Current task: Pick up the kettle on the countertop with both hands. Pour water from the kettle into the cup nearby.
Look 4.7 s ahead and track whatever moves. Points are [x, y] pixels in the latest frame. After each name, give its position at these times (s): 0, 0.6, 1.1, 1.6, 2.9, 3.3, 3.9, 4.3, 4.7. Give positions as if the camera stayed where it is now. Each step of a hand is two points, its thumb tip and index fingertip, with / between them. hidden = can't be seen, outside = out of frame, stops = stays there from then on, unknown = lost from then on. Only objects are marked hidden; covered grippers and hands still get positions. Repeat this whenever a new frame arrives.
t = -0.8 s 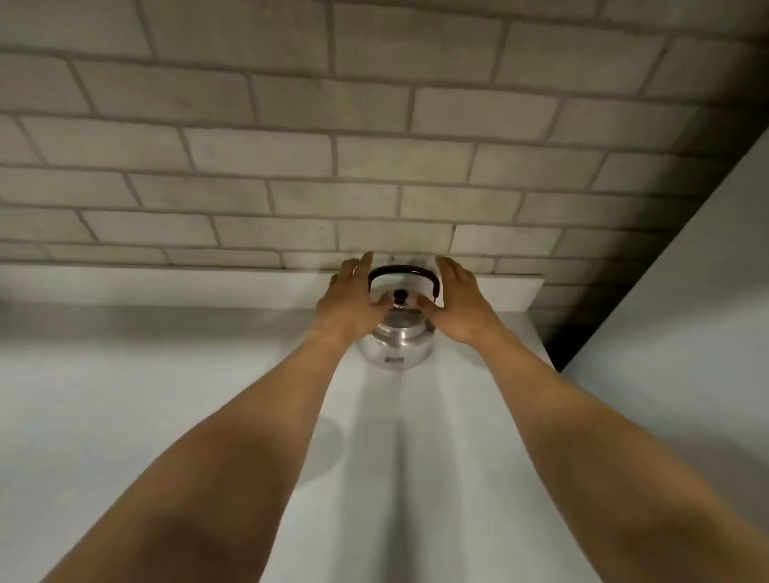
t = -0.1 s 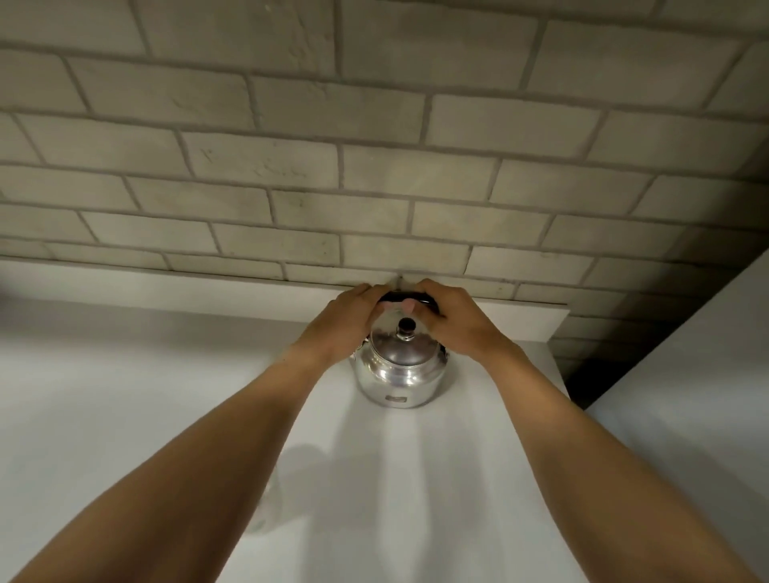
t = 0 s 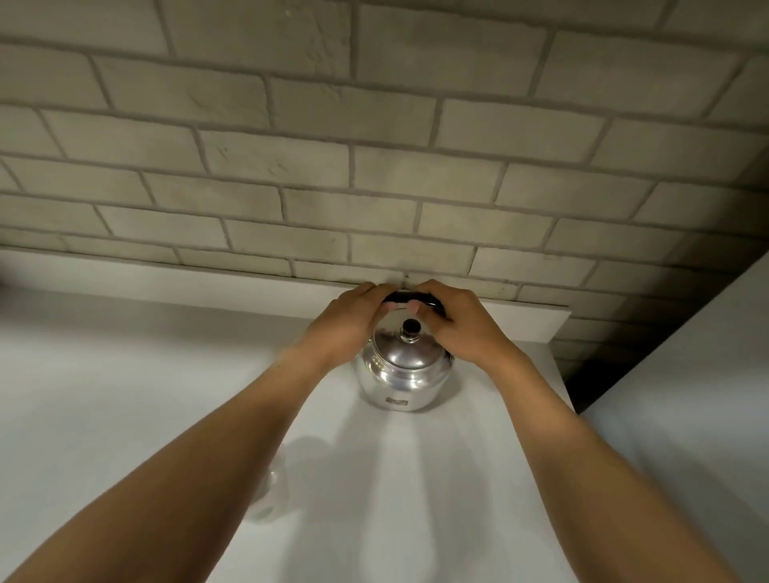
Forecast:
silver kettle with black handle: [405, 363] [412, 467] [392, 535] [366, 526] [389, 501] [393, 494] [392, 491] [386, 485] [386, 482]
left hand: [390, 301]/[396, 292] [393, 494]/[398, 448] [372, 547]/[384, 492] [351, 532]/[351, 486] [357, 510]/[347, 462] [354, 505]/[346, 457] [344, 514]/[341, 455] [342, 508]/[336, 454] [343, 507]/[333, 453]
right hand: [411, 303]/[406, 300] [413, 377]/[413, 375] [371, 437]/[378, 425] [291, 432]/[305, 406] [213, 433]/[237, 410] [203, 428]/[237, 410] [192, 435]/[247, 414] [181, 438]/[227, 420] [180, 435]/[230, 421]

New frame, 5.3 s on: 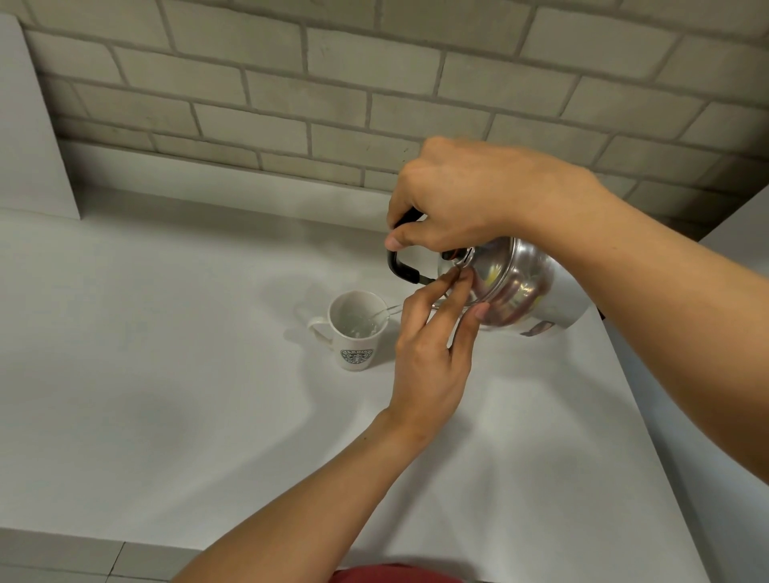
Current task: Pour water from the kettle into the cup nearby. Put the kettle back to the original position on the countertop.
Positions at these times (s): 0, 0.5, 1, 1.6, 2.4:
silver kettle with black handle: [518, 278] [513, 279] [496, 299] [484, 321] [464, 243]
left hand: [471, 308]/[463, 274] [468, 307]/[459, 275] [457, 320]/[453, 287] [452, 274]/[444, 245] [446, 199]/[454, 188]
right hand: [376, 241]/[397, 241] [372, 238]/[397, 239] [390, 236]/[394, 235] [488, 245]/[481, 234] [505, 209]/[497, 197]

